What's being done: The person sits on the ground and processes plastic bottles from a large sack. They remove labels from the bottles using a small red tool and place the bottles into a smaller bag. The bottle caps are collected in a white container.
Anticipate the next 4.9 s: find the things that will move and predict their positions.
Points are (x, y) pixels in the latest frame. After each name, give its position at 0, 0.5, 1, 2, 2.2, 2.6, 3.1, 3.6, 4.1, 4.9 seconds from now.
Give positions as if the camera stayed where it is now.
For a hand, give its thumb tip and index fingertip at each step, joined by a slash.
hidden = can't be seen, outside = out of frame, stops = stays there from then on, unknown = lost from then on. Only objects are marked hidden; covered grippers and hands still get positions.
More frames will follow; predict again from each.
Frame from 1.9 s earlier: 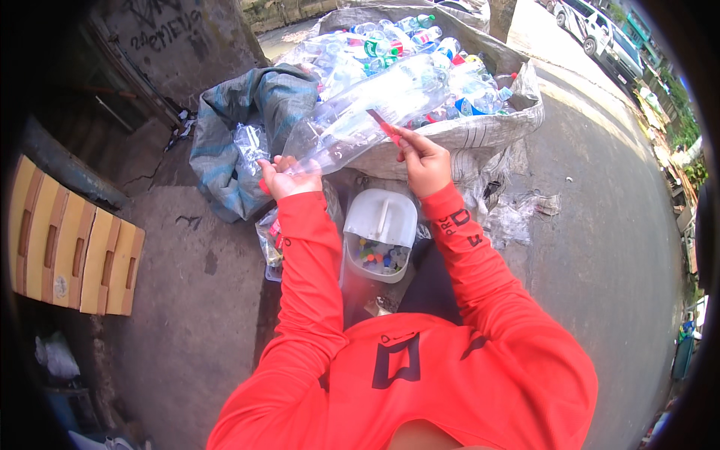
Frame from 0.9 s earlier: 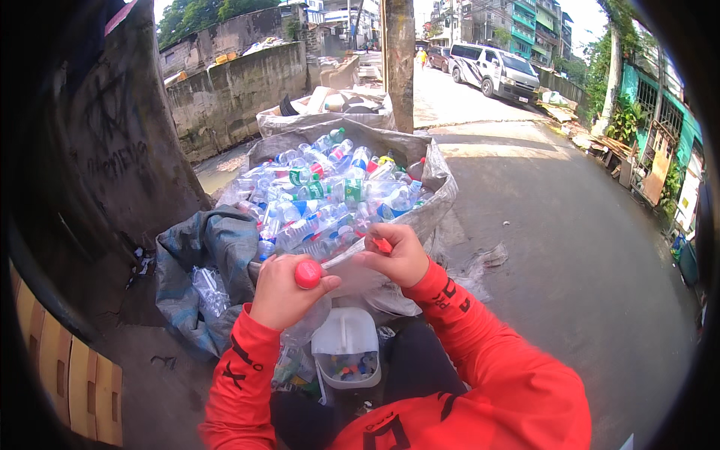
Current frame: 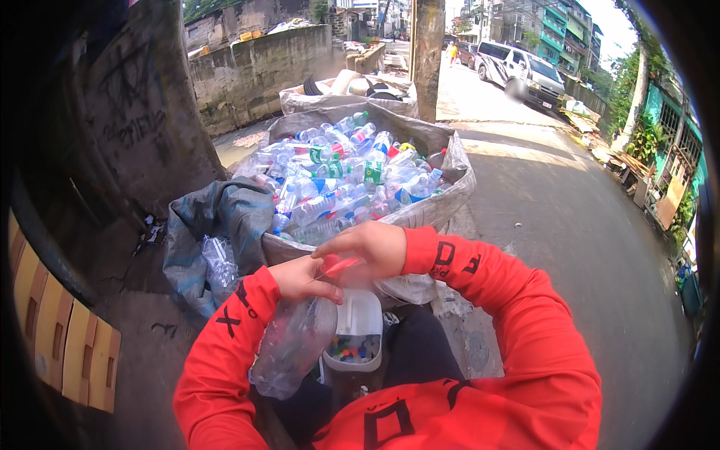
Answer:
red utility knife: (341, 267) (328, 276) (352, 325) (357, 293) (356, 293) (446, 284) (519, 329) (527, 339) (528, 336) (497, 338)
large clear soda bottle: (292, 341) (286, 349) (216, 348) (342, 327) (342, 324) (358, 286) (421, 321) (403, 323) stops
left hand: (340, 298)/(348, 289) (328, 308)/(329, 307) (190, 291)/(196, 298) (333, 268)/(332, 275) (324, 269)/(327, 276) (305, 269)/(306, 272) (383, 317)/(380, 317) (350, 331)/(342, 325) (321, 351)/(313, 346) (312, 355)/(304, 351)
right hand: (347, 284)/(329, 256) (337, 286)/(321, 269) (357, 339)/(359, 331) (342, 320)/(343, 287) (341, 320)/(343, 286) (427, 291)/(430, 281) (502, 334)/(504, 326) (515, 348)/(516, 345) (520, 349)/(522, 348) (492, 353)/(500, 353)

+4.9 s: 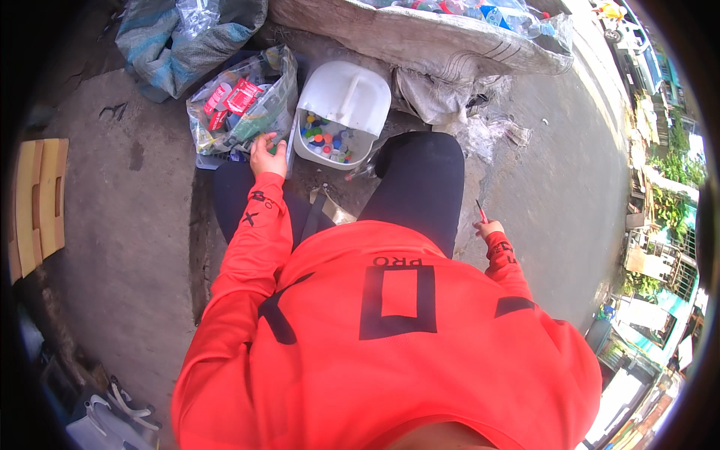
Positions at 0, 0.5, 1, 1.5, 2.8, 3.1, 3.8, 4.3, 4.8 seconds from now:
red utility knife: (483, 214) (496, 247) (474, 226) (507, 215) (506, 221) (498, 259) (527, 235) (512, 235) (496, 198)
left hand: (282, 142)/(273, 135) (291, 141)/(283, 133) (281, 159)/(275, 150) (284, 145)/(276, 138) (296, 133)/(288, 125) (292, 145)/(285, 138) (299, 133)/(292, 125) (281, 151)/(274, 145) (280, 142)/(272, 137)
right hand: (471, 225)/(476, 230) (484, 256)/(490, 262) (466, 235)/(470, 241) (493, 217)/(489, 225) (494, 231)/(493, 235) (487, 263)/(492, 270) (518, 245)/(522, 250) (503, 243)/(507, 249) (487, 207)/(492, 211)

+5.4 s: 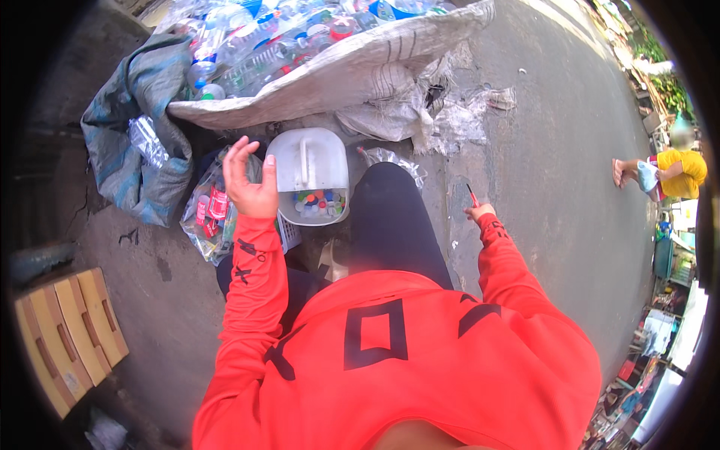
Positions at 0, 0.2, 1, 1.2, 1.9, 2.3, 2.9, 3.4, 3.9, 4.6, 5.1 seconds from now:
red utility knife: (474, 198) (453, 193) (432, 186) (426, 184) (425, 180) (437, 176) (561, 154) hidden (402, 95) (375, 171) (381, 169)
large clear soda bottle: (395, 163) (395, 163) (403, 179) (400, 182) (403, 197) (412, 185) (501, 120) outside (141, 153) stops
gray sack with blue stripes: (138, 133) (138, 133) (138, 133) (138, 133) (138, 133) (138, 133) (138, 133) (139, 140) (139, 142) (126, 147) (126, 147)
ribbed clear Lightwater bottle: hidden hidden hidden hidden hidden hidden (257, 38) (257, 38) (257, 38) (266, 31) (254, 12)
blue and white Lightwater label: hidden hidden hidden hidden hidden hidden (269, 31) hidden hidden (266, 35) (248, 17)
left hand: (270, 160)/(256, 148) (275, 153)/(259, 135) (233, 159)/(223, 147) (139, 195)/(135, 201) (132, 257)/(140, 270) (145, 253)/(151, 266) (156, 231)/(171, 239) (133, 233)/(136, 232) (120, 247)/(122, 246) (259, 49)/(241, 23) (268, 11)/(235, 5)
right hand: (464, 210)/(471, 213) (441, 200)/(448, 207) (419, 186)/(433, 194) (414, 185)/(427, 192) (416, 176)/(420, 187) (424, 174)/(438, 183) (542, 136)/(557, 150) unknown

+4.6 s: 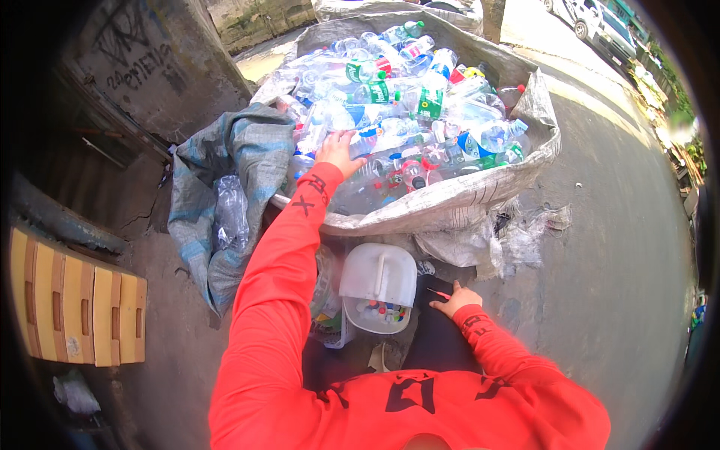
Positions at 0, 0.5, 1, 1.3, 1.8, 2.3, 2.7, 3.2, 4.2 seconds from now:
red utility knife: (441, 295) (446, 293) (427, 291) (315, 323) (378, 340) (334, 319) (392, 312) (408, 304) (430, 286)
ribbed clear Lightwater bottle: (366, 139) (357, 116) (319, 248) (295, 279) (243, 293) (282, 280) (331, 274) (382, 295) (377, 284)
blue and white Lightwater label: (362, 138) (348, 115) (328, 231) (313, 262) (246, 252) (287, 249) (334, 249) (390, 280) (402, 284)
light blue bottle cap: hidden hidden (231, 196) (216, 247) (124, 304) (173, 254) (235, 224) (340, 233) (316, 247)
left hand: (362, 162)/(349, 130) (374, 126)/(344, 108) (286, 274)/(285, 234) (295, 342)/(256, 285) (202, 346)/(197, 294) (224, 319)/(256, 275) (275, 305)/(304, 267) (361, 334)/(362, 281) (321, 296)/(320, 263)
right hand: (434, 305)/(460, 282) (444, 296)/(453, 288) (437, 285)/(423, 291) (335, 337)/(336, 348) (383, 343)/(391, 343) (346, 363)/(343, 313) (376, 316)/(375, 302) (383, 314)/(396, 269) (406, 285)/(396, 281)

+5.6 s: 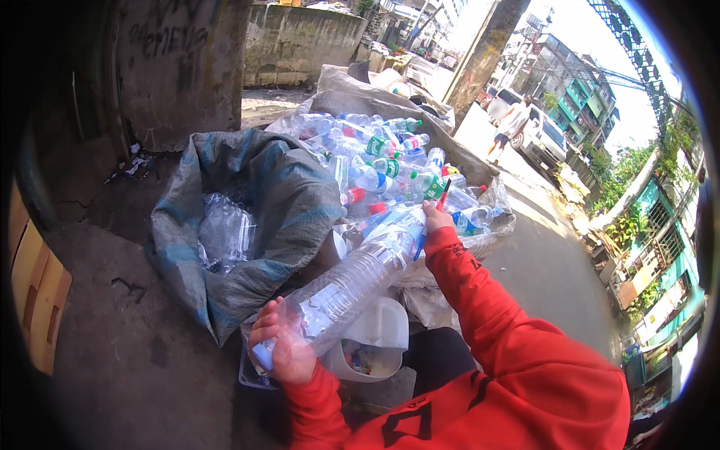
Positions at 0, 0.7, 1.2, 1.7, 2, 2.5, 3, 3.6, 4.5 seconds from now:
red utility knife: (442, 198) (385, 214) (437, 250) (487, 273) (518, 295) (476, 282) hidden hidden (451, 320)
ribbed clear Lightwater bottle: (343, 290) (337, 307) (479, 340) (544, 356) (518, 341) (245, 322) (195, 348) (195, 336) (450, 328)
blue and white Lightwater label: (399, 231) (368, 249) (437, 277) (470, 267) (502, 290) (445, 302) (296, 313) (300, 317) hidden
light blue bottle cap: (263, 354) (280, 386) (456, 421) (527, 446) (497, 420) outside (176, 446) (168, 411) (490, 338)
left hand: (278, 344)/(270, 328) (309, 372)/(300, 365) (473, 400)/(481, 398) (531, 427)/(537, 426) (503, 402)/(502, 385) (177, 429)/(163, 409) (164, 428)/(151, 414) (160, 398)/(150, 386) (501, 352)/(481, 299)
right hand: (425, 200)/(420, 207) (379, 229)/(385, 209) (424, 263)/(425, 267) (479, 265)/(474, 272) (513, 284)/(504, 291) (462, 287)/(455, 281) (295, 336)/(290, 332) (300, 348)/(287, 334) (463, 297)/(428, 320)

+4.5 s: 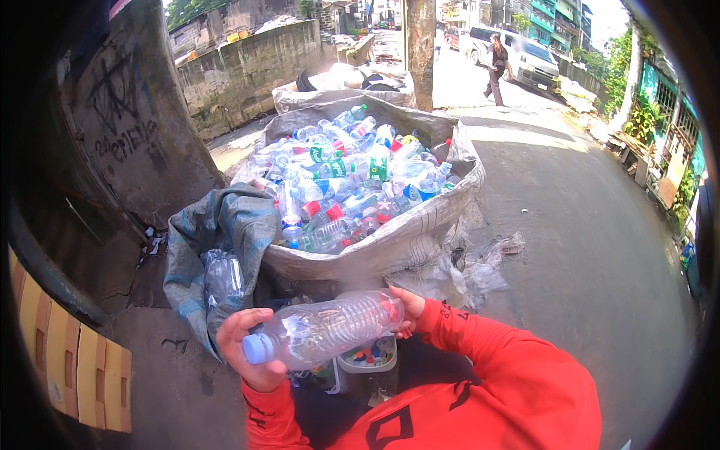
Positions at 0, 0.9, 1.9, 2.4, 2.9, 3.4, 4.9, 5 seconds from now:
red utility knife: (389, 308) (485, 305) (471, 303) (465, 302) (454, 295) (451, 296) (448, 273) (448, 273)
ribbed clear Lightwater bottle: (330, 328) (415, 317) (429, 321) (436, 323) (433, 307) stops
light blue bottle cap: (258, 349) (346, 316) (432, 296) (433, 294) (429, 273) hidden (433, 286) (433, 285)
left hand: (279, 362)/(252, 316) (335, 306)/(350, 314) (428, 282)/(433, 273) (446, 301)/(434, 279) (419, 263)/(425, 265) (426, 272)/(422, 271) (440, 290)/(429, 266) (442, 291)/(430, 266)
right hand: (392, 283)/(368, 313) (472, 314)/(463, 302) (439, 315)/(432, 333) (449, 306)/(446, 302) (431, 315)/(441, 279) (427, 314)/(438, 280) (458, 274)/(464, 273) (459, 274)/(464, 273)

